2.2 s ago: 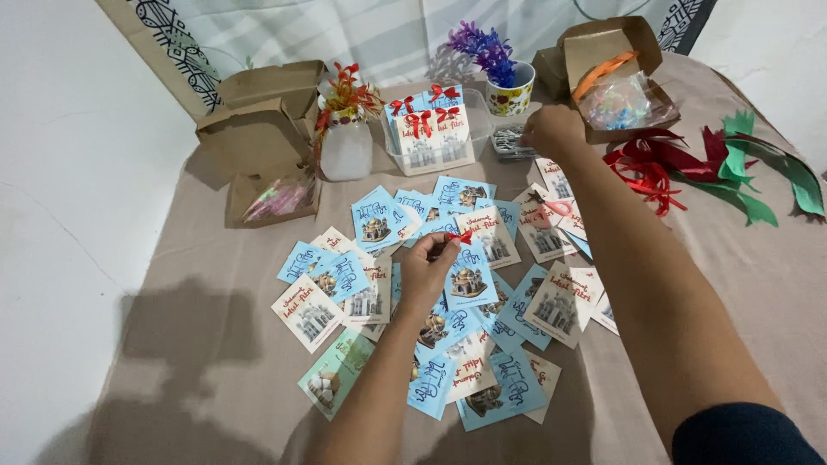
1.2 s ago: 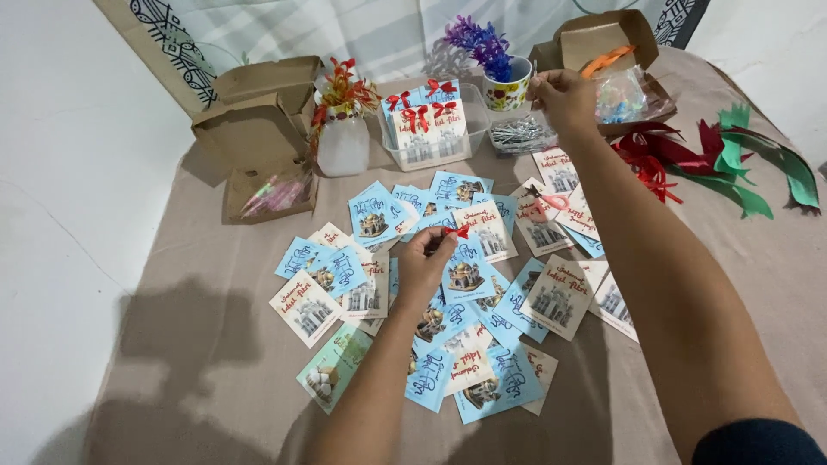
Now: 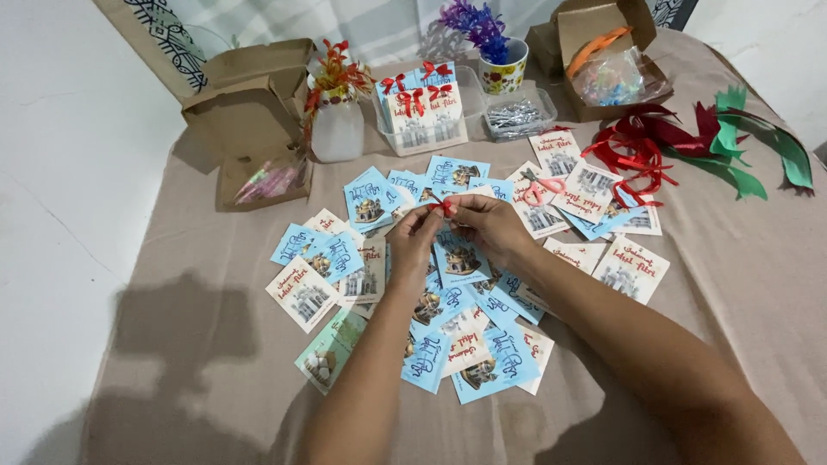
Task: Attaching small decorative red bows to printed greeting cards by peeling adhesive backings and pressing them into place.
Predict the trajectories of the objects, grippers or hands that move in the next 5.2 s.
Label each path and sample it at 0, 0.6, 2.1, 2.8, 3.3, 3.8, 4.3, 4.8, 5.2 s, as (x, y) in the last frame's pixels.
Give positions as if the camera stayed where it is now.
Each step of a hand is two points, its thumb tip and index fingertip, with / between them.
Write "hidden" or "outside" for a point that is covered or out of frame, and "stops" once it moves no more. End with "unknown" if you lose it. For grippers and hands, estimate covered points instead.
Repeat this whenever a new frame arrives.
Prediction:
light blue greeting card: (432, 252) (432, 253) (435, 255) (436, 255) (435, 254) (434, 252) (436, 246) (432, 245) (429, 234)
left hand: (442, 209)/(442, 211) (438, 211)/(439, 213) (441, 210)/(440, 205) (435, 209)/(438, 209) (437, 208)/(438, 209) (429, 204)/(431, 206) (425, 205)/(426, 208) (428, 208)/(437, 212) (433, 212)/(442, 212)
right hand: (448, 207)/(444, 203) (443, 217)/(440, 205) (448, 207)/(446, 210) (445, 224)/(450, 215) (440, 226)/(448, 213) (438, 231)/(445, 217) (440, 234)/(437, 216) (442, 211)/(442, 207) (449, 210)/(448, 208)

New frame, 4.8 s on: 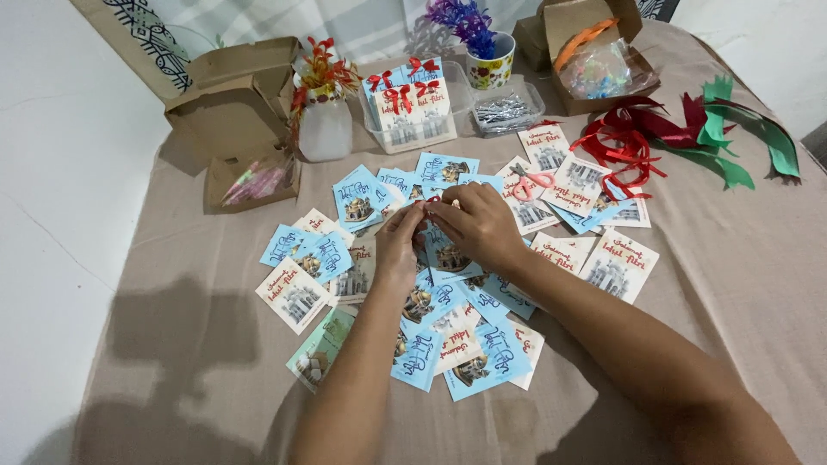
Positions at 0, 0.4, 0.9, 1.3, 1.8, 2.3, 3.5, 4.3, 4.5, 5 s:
light blue greeting card: (421, 242) (418, 231) (414, 218) (411, 207) (407, 209) (407, 208) (391, 218) (402, 211) (405, 209) (409, 207)

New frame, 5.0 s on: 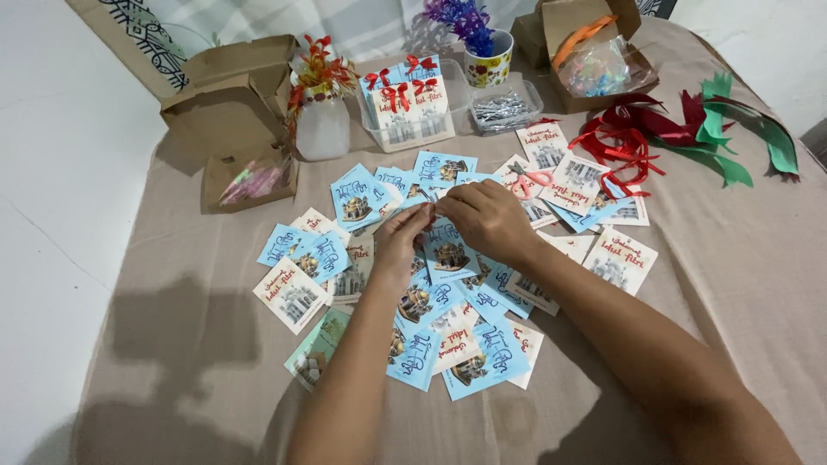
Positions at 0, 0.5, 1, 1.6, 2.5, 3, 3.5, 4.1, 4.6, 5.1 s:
light blue greeting card: (407, 205) (393, 215) (401, 209) (396, 210) (391, 211) (402, 210) (401, 213) (393, 217) stops
left hand: (427, 209)/(432, 207) (438, 212)/(440, 210) (429, 207)/(435, 210) (429, 206)/(433, 204) (424, 208)/(430, 209) (434, 215)/(438, 217) (439, 217)/(444, 219) (432, 211)/(438, 212) (429, 205)/(429, 207) (431, 208)/(437, 211)
right hand: (438, 202)/(438, 199) (451, 216)/(449, 226) (441, 206)/(441, 203) (439, 204)/(436, 203) (453, 192)/(442, 179) (447, 208)/(433, 201) (449, 212)/(449, 205) (446, 214)/(441, 210) (456, 206)/(443, 186) (446, 221)/(440, 214)

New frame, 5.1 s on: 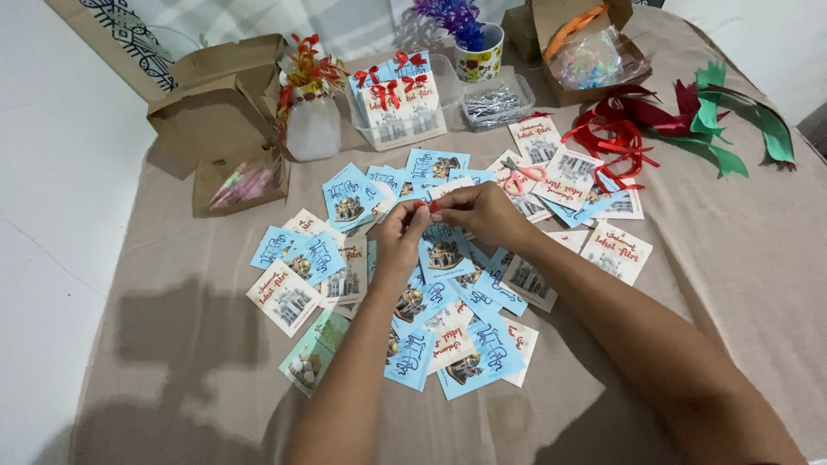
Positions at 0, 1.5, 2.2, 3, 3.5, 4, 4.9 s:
right hand: (439, 220)/(433, 213) (441, 215)/(436, 210) (444, 209)/(430, 183) (443, 200)/(433, 212) (436, 213)/(434, 202) (444, 203)/(436, 208) (439, 206)/(432, 200)

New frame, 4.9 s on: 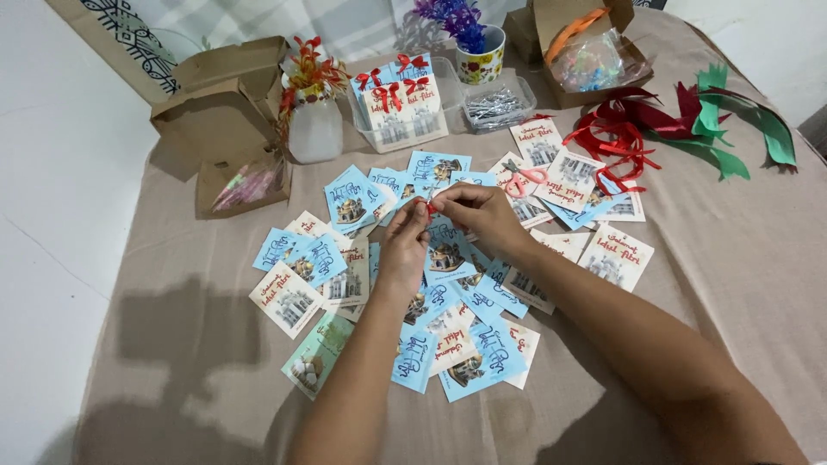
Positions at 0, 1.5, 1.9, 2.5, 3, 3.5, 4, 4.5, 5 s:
right hand: (441, 208)/(435, 201) (453, 193)/(442, 185) (447, 194)/(442, 212) (444, 205)/(438, 205) (443, 213)/(443, 193) (447, 200)/(442, 197) (448, 202)/(443, 194) (446, 210)/(436, 199) (442, 211)/(437, 189)

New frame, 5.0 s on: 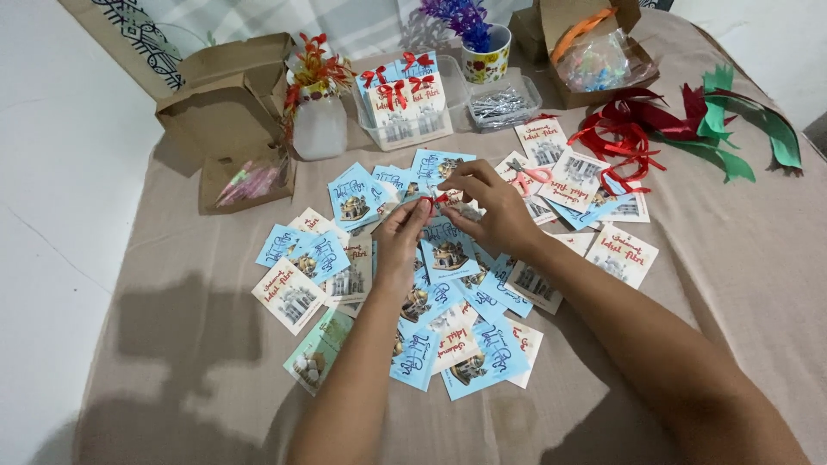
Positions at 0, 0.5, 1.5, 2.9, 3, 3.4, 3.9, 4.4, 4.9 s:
small red ribbon bow: (438, 199) (432, 200) (433, 207) (433, 204) (434, 204) (433, 205) (435, 208) (442, 216) (435, 207)
left hand: (424, 203)/(432, 205) (430, 202)/(435, 202) (440, 209)/(441, 209) (434, 209)/(441, 211) (436, 208)/(442, 210) (434, 208)/(442, 211) (432, 210)/(438, 214) (437, 216)/(441, 218) (425, 209)/(433, 212)
right hand: (444, 209)/(440, 186) (449, 201)/(445, 193) (449, 199)/(446, 197) (449, 208)/(448, 209) (449, 205)/(447, 209) (449, 202)/(446, 204) (445, 204)/(441, 201) (448, 208)/(446, 211) (446, 220)/(444, 202)

